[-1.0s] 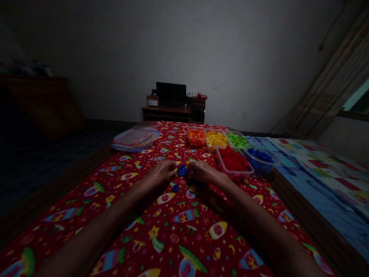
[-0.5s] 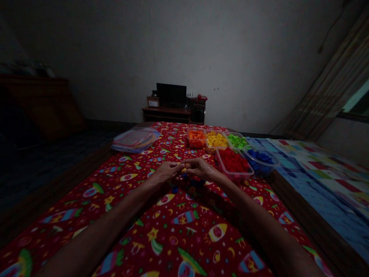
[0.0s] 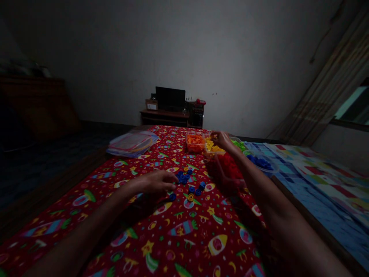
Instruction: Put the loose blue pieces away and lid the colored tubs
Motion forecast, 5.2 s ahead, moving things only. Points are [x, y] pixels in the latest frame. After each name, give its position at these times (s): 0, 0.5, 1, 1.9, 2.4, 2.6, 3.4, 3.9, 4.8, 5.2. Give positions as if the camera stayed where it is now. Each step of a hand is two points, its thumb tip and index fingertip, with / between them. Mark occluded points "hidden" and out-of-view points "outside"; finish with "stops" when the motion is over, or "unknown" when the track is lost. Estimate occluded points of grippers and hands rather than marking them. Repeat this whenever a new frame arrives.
bunch of small blue pieces: [188, 173] [188, 173] [190, 175] [187, 173] [257, 146] hidden hidden hidden hidden hidden
bunch of small blue pieces: [182, 178] [182, 178] [182, 178] [182, 178] [182, 178] [182, 178] [181, 180] [179, 176] [182, 172] [215, 147]
left hand: [176, 188]/[178, 186] [176, 185]/[176, 185] [177, 179]/[178, 177] [183, 174]/[182, 168] [176, 170]/[176, 170] [176, 173]/[177, 168] [179, 184]/[182, 179] [173, 179]/[175, 177] [181, 175]/[184, 161] [182, 172]/[183, 168]
right hand: [213, 141]/[210, 138] [196, 169]/[193, 172] [192, 174]/[188, 173] [182, 177]/[179, 171] [251, 148]/[251, 144] [253, 146]/[254, 148] [189, 180]/[189, 181] [186, 180]/[178, 177] [180, 173]/[178, 174] [214, 150]/[211, 147]

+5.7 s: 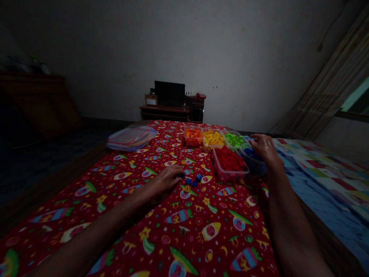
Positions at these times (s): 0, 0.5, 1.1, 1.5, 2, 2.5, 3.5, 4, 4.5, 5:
bunch of small blue pieces: [195, 181] [193, 177] [188, 179] [184, 176] [193, 167] [201, 160] [233, 138] hidden hidden hidden
small blue piece: [182, 175] [189, 175] [174, 170] [173, 170] [173, 172] [174, 169] [176, 170] [177, 167] [181, 168] [241, 137]
left hand: [181, 178]/[186, 177] [187, 184]/[192, 183] [176, 174]/[178, 172] [174, 174]/[176, 172] [173, 175]/[176, 173] [176, 171]/[176, 170] [177, 172]/[179, 170] [179, 170]/[179, 167] [186, 171]/[186, 169] [190, 189]/[191, 185]
right hand: [249, 141]/[248, 138] [197, 180]/[192, 181] [194, 185]/[190, 182] [187, 180]/[184, 177] [196, 174]/[191, 172] [205, 163]/[202, 164] [231, 140]/[227, 141] [236, 136]/[232, 136] [187, 174]/[180, 175] [242, 139]/[236, 137]

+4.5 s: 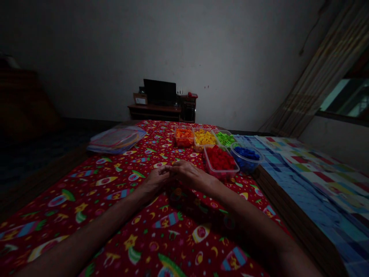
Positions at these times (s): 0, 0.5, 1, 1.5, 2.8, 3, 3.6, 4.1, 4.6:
small blue piece: [171, 170] [230, 137] hidden hidden hidden hidden hidden hidden hidden
left hand: [176, 173]/[177, 171] [180, 191]/[181, 187] [174, 165]/[175, 164] [178, 159]/[175, 162] [140, 178]/[146, 168] [141, 177]/[147, 168] [141, 176]/[146, 167] [140, 175]/[145, 167] [139, 183]/[145, 173]
right hand: [177, 176]/[170, 177] [232, 139]/[226, 136] [247, 135]/[242, 132] [196, 159]/[193, 161] [175, 186]/[174, 188] [174, 185]/[173, 183] [171, 184]/[169, 173] [198, 215]/[191, 199] [228, 238]/[216, 217]

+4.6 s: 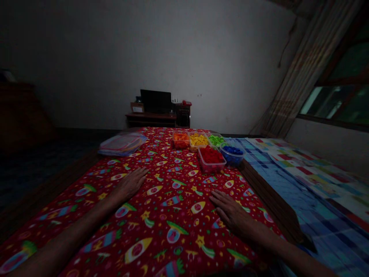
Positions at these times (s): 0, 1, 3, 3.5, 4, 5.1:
small clear square lid: hidden [117, 142] [180, 133] [175, 137] [175, 139] hidden
left hand: [145, 178]/[149, 172] [127, 145]/[126, 145] [175, 137]/[172, 143] [170, 141]/[165, 147] [166, 139]/[165, 144] unknown

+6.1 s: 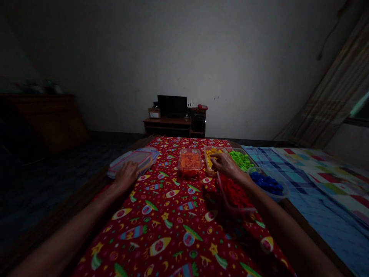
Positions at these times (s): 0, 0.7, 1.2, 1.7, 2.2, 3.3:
pink-rimmed rectangular lid: [131, 160] [138, 141] [193, 161] [223, 187] [229, 198] [229, 198]
tub of red pieces: [236, 195] [235, 192] [236, 190] [233, 221] [231, 210] [230, 209]
left hand: [138, 172]/[141, 168] [132, 150]/[131, 148] [183, 166]/[183, 160] [209, 192]/[210, 187] [219, 205]/[211, 226] [220, 194]/[210, 181]
right hand: [212, 160]/[210, 164] [233, 179]/[228, 176] [243, 215]/[236, 214] [250, 203]/[249, 217] [251, 204]/[251, 216] [245, 198]/[237, 184]

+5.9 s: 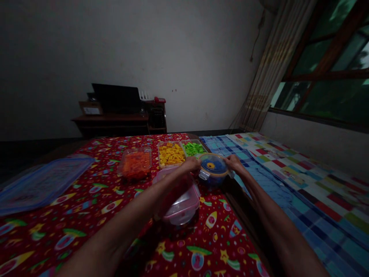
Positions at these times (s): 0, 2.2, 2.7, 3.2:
round yellow-rimmed lid: [212, 165] [210, 175] stops
left hand: [201, 160]/[199, 171] [133, 173]/[134, 181] [124, 173]/[125, 181] [58, 193]/[48, 192]

